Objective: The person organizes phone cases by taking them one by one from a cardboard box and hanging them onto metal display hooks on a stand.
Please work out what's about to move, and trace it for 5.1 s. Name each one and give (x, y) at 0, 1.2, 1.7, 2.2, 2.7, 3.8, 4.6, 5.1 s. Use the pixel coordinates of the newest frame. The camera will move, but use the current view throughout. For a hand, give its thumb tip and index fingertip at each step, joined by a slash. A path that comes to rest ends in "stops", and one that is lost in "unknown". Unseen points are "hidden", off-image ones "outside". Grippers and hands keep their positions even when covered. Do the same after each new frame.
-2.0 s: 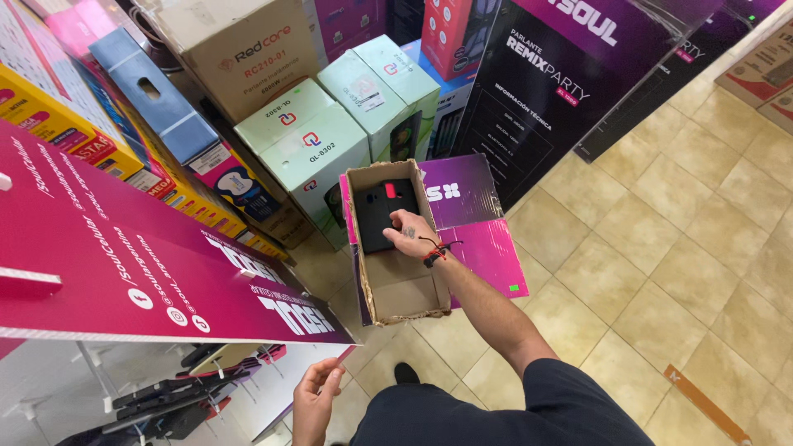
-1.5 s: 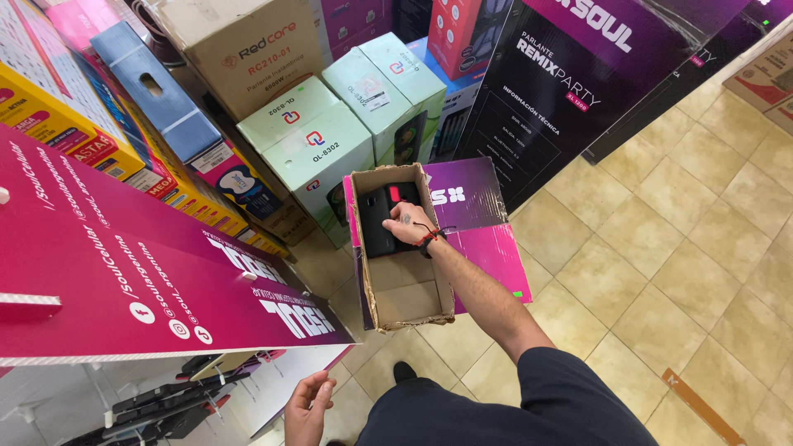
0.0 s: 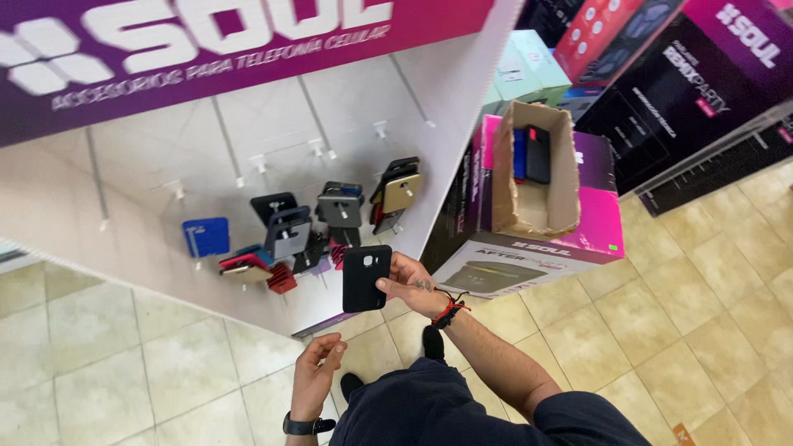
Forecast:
black phone case with small camera cutout: (365, 279) (214, 257) (194, 251) stops
black phone case with large camera cutout: (538, 155) (538, 155) (538, 155) (538, 155) (538, 155) (538, 155) (538, 164) (493, 239)
left hand: (341, 344)/(342, 337) (244, 404)/(246, 395) (263, 384)/(264, 374) (340, 341)/(341, 332) (422, 301)/(422, 296) (515, 176)/(505, 177) (525, 170)/(515, 157) (469, 250)/(469, 229)
right hand: (377, 283)/(375, 268) (234, 246)/(232, 240) (252, 260)/(257, 252) (389, 254)/(378, 254) (506, 235)/(497, 233) (518, 262)/(514, 264) (513, 271)/(508, 272) (517, 257)/(493, 256)

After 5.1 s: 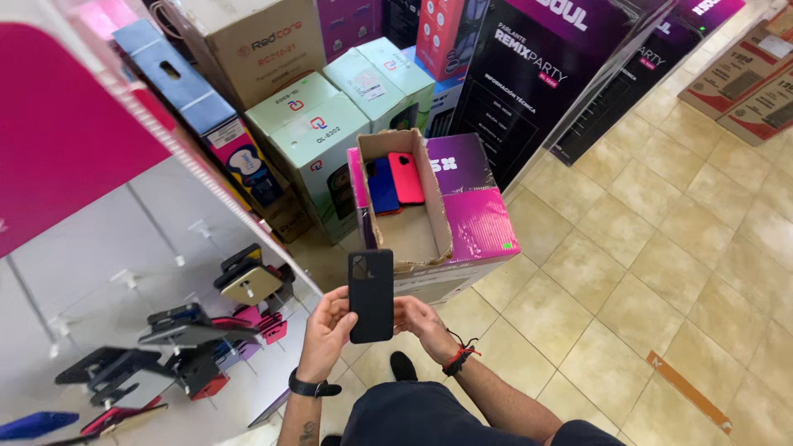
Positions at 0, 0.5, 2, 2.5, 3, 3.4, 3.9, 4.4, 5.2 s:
black phone case with large camera cutout: (370, 296) (277, 402) outside stops
bright pink phone case: (406, 178) (406, 178) (406, 178) (406, 178) (406, 178) (406, 178) (406, 178) (406, 190) (426, 202)
left hand: (356, 312)/(351, 288) (270, 432)/(262, 408) outside outside (340, 369)/(341, 359) (389, 301)/(388, 286) (397, 212)/(395, 213) (404, 205)/(385, 200) (412, 227)/(408, 210)
right hand: (408, 300)/(387, 304) (293, 391)/(290, 377) (119, 417)/(135, 391) (250, 395)/(253, 403) (375, 337)/(372, 347) (414, 318)/(411, 325) (427, 303)/(424, 312) (426, 302)/(425, 309) (451, 236)/(450, 221)

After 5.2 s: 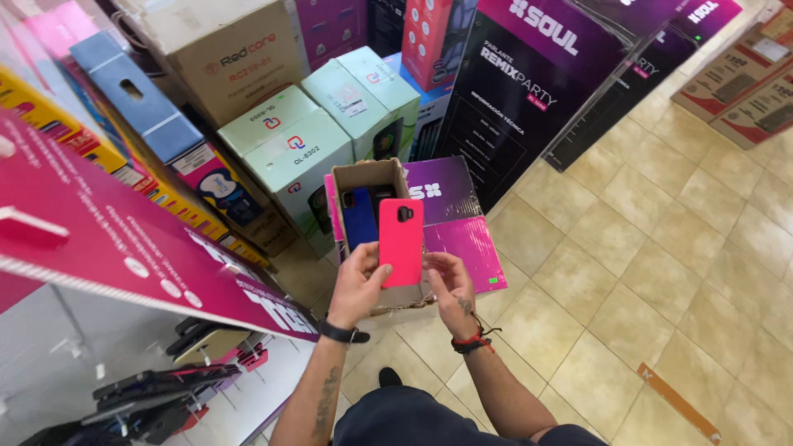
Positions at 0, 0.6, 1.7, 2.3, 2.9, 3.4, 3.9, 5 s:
bright pink phone case: (400, 242) (242, 373) (78, 343) stops
dark blue phone case: (359, 218) (359, 218) (359, 218) (359, 218) (359, 218) (359, 218) (351, 223) (299, 301)
left hand: (388, 264)/(383, 244) (252, 385)/(236, 367) (134, 353)/(81, 347) (320, 329)/(311, 309) (354, 302)/(350, 296) (348, 321)/(343, 305) (346, 327)/(341, 309) (309, 406)/(306, 394)
right hand: (429, 272)/(428, 256) (284, 344)/(277, 317) (216, 333)/(208, 283) (361, 361)/(347, 347) (386, 290)/(377, 277) (359, 235)/(365, 221) (357, 227)/(364, 221) (324, 298)/(321, 277)

